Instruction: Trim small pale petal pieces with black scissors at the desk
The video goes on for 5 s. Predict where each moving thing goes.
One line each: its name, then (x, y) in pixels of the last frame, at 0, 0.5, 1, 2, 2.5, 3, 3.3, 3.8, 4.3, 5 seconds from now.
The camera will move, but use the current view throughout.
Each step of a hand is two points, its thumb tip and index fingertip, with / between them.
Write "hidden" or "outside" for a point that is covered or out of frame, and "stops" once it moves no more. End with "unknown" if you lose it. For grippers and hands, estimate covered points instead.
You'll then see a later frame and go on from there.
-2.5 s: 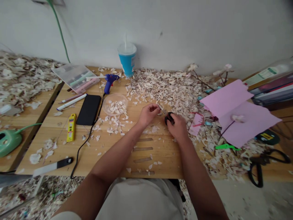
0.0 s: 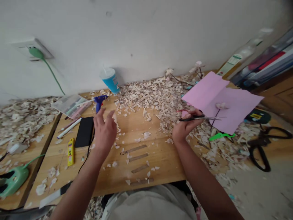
small black-handled scissors: (198, 118) (193, 114) (189, 112) (181, 110) (178, 109) (178, 108) (177, 109) (177, 109) (177, 108) (167, 113)
handful of pale petal scraps: hidden hidden hidden (130, 77) (132, 75) (136, 80) (139, 83) hidden hidden hidden
left hand: (117, 122)/(118, 111) (150, 110)/(151, 102) (150, 101)/(149, 94) (135, 78)/(134, 75) (137, 78)/(136, 80) unknown
right hand: (190, 116)/(196, 108) (185, 114)/(190, 109) unknown

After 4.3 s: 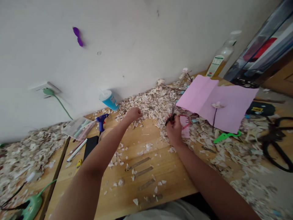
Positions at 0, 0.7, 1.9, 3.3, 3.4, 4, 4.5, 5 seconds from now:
small black-handled scissors: (172, 116) (163, 122) (160, 127) (158, 127) (159, 128) (158, 127) (157, 129) (157, 129)
small pale petal piece: hidden (145, 118) (152, 128) (151, 125) (152, 125) (150, 125) (142, 121) (146, 125)
right hand: (167, 118)/(168, 117) (159, 124)/(161, 120) (154, 128)/(156, 124) (155, 131)/(156, 128) (155, 129)/(156, 127) (155, 130)/(156, 128) (156, 133)/(158, 128) (157, 133)/(158, 132)

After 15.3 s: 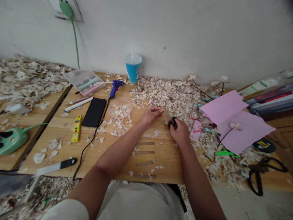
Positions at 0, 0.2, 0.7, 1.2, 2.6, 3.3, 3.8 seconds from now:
small black-handled scissors: (171, 120) (169, 121) (170, 120) (170, 121) (210, 125) (195, 120) (177, 117)
left hand: (164, 111)/(162, 110) (163, 110)/(162, 110) (165, 110)/(160, 109) (164, 111)/(160, 108) (165, 113)/(165, 111) (164, 117)/(166, 116) (168, 119)/(165, 116)
right hand: (171, 124)/(172, 121) (170, 125)/(171, 121) (170, 125)/(170, 123) (170, 124)/(170, 122) (204, 122)/(204, 117) (191, 118)/(191, 116) (173, 120)/(173, 118)

